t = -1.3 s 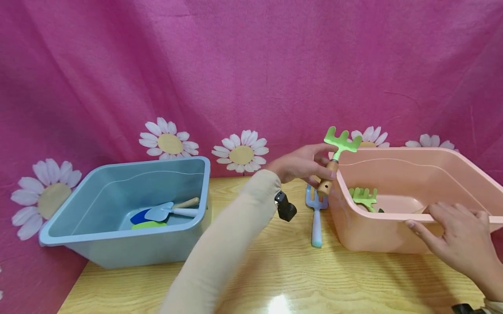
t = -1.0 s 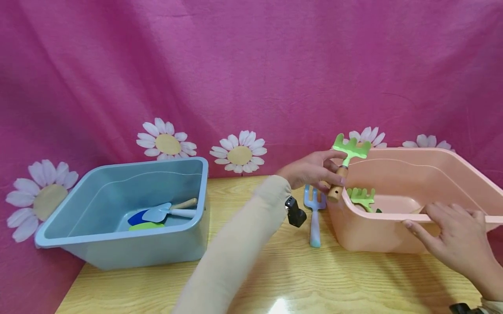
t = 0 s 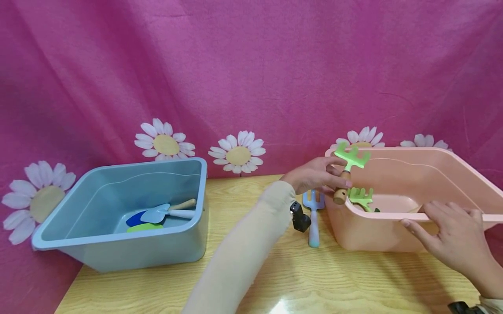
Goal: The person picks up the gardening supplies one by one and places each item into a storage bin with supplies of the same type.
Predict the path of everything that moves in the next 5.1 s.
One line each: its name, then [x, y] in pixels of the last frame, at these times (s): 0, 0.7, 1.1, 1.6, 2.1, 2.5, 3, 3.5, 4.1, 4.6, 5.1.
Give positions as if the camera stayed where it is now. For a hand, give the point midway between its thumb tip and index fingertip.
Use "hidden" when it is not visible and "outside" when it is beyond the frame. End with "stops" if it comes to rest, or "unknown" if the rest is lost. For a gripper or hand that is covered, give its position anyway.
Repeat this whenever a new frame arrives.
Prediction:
green hand rake with wooden handle: [347, 172] [349, 189] [360, 200] stops
left hand: [348, 173] [348, 170] [338, 169] [325, 171] [305, 182] [300, 197] [312, 214] [314, 222] [314, 222] [316, 213] [313, 219]

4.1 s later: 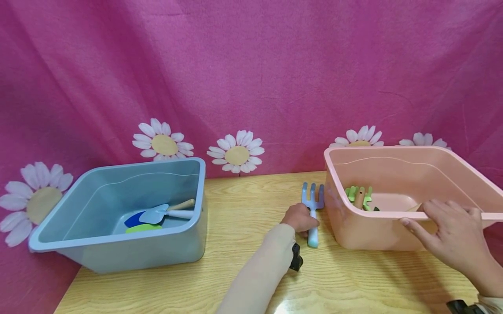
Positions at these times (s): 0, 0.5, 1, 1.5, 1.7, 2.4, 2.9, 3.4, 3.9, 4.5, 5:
light blue garden fork: [313, 215] [313, 211] [309, 217] [307, 219] [307, 219] [290, 188] [293, 169] [324, 159] [365, 166] [369, 172] [371, 181]
left hand: [314, 221] [315, 212] [312, 218] [311, 221] [311, 222] [294, 191] [296, 174] [324, 166] [364, 174] [369, 179] [370, 176]

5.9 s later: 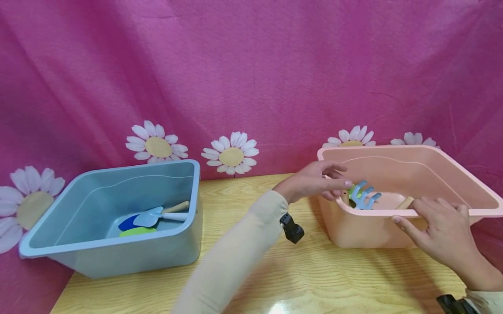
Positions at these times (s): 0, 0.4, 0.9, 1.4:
left hand: [348, 177] [315, 217] [265, 261] [254, 258]

